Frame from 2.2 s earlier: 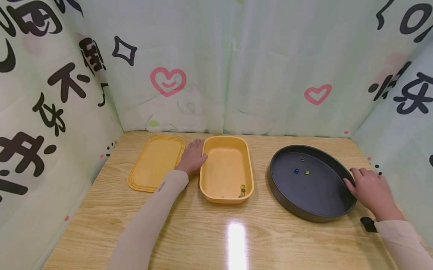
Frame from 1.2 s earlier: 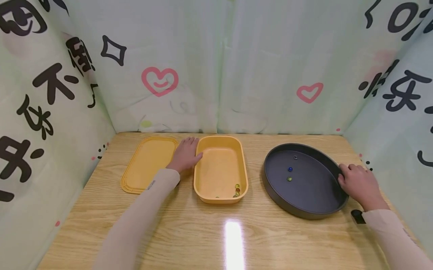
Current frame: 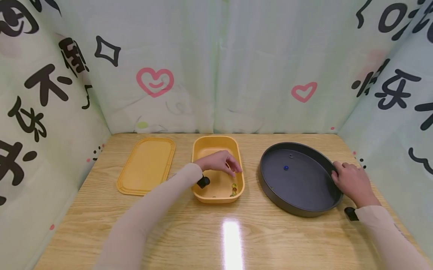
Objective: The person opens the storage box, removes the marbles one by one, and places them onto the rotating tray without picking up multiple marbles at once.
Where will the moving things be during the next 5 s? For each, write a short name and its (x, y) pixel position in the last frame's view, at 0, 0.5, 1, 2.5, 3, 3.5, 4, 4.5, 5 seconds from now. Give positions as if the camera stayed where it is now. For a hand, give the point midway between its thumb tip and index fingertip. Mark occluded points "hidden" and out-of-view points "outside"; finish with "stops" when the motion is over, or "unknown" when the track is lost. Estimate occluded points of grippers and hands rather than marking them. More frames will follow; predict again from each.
yellow glass marble: (234, 185) (234, 185) (234, 185) (243, 159) (268, 150) (294, 150) (309, 156) (316, 173) (308, 184)
left hand: (243, 174) (240, 183) (240, 185) (250, 161) (274, 150) (300, 150) (315, 157) (321, 173) (314, 183)

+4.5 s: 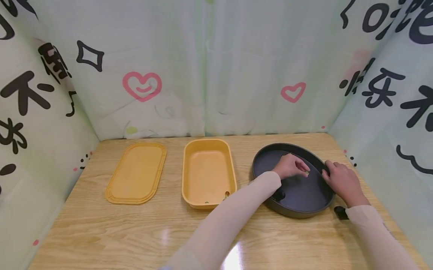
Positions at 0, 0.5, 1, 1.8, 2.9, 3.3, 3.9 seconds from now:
yellow glass marble: (307, 173) (300, 184) stops
left hand: (312, 173) (306, 183) (304, 180) (295, 161) (238, 183) (235, 187) (233, 193)

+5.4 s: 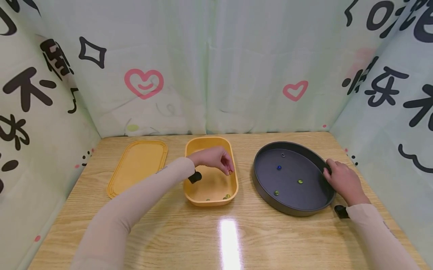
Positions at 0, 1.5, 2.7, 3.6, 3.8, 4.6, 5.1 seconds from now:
red glass marble: (231, 172) (297, 151) (297, 168) (290, 173) (289, 173) (287, 179) (287, 179)
left hand: (236, 173) (300, 151) (302, 167) (295, 173) (294, 172) (288, 166) (250, 170)

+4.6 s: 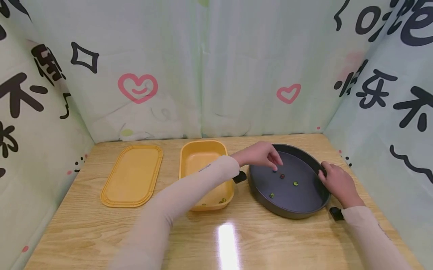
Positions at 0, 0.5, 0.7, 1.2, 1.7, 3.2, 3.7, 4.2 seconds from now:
yellow-green glass marble: (223, 200) (223, 200) (223, 200) (223, 200) (222, 199) (225, 179) (250, 163) (281, 156)
left hand: (283, 168) (245, 172) (237, 176) (230, 193) (229, 199) (231, 179) (255, 164) (286, 157)

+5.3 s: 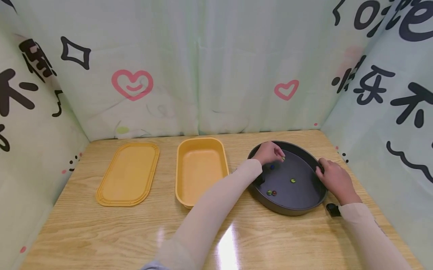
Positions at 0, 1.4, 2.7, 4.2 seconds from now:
yellow-green glass marble: (283, 159) (277, 175) stops
left hand: (288, 159) (295, 160) (232, 180) (223, 199)

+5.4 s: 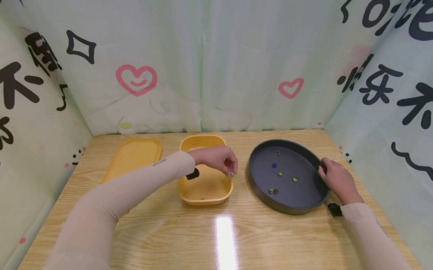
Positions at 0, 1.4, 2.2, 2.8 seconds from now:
clear greenish glass marble: (231, 174) (301, 163) (290, 171) (294, 175)
left hand: (238, 175) (305, 164) (293, 170) unknown

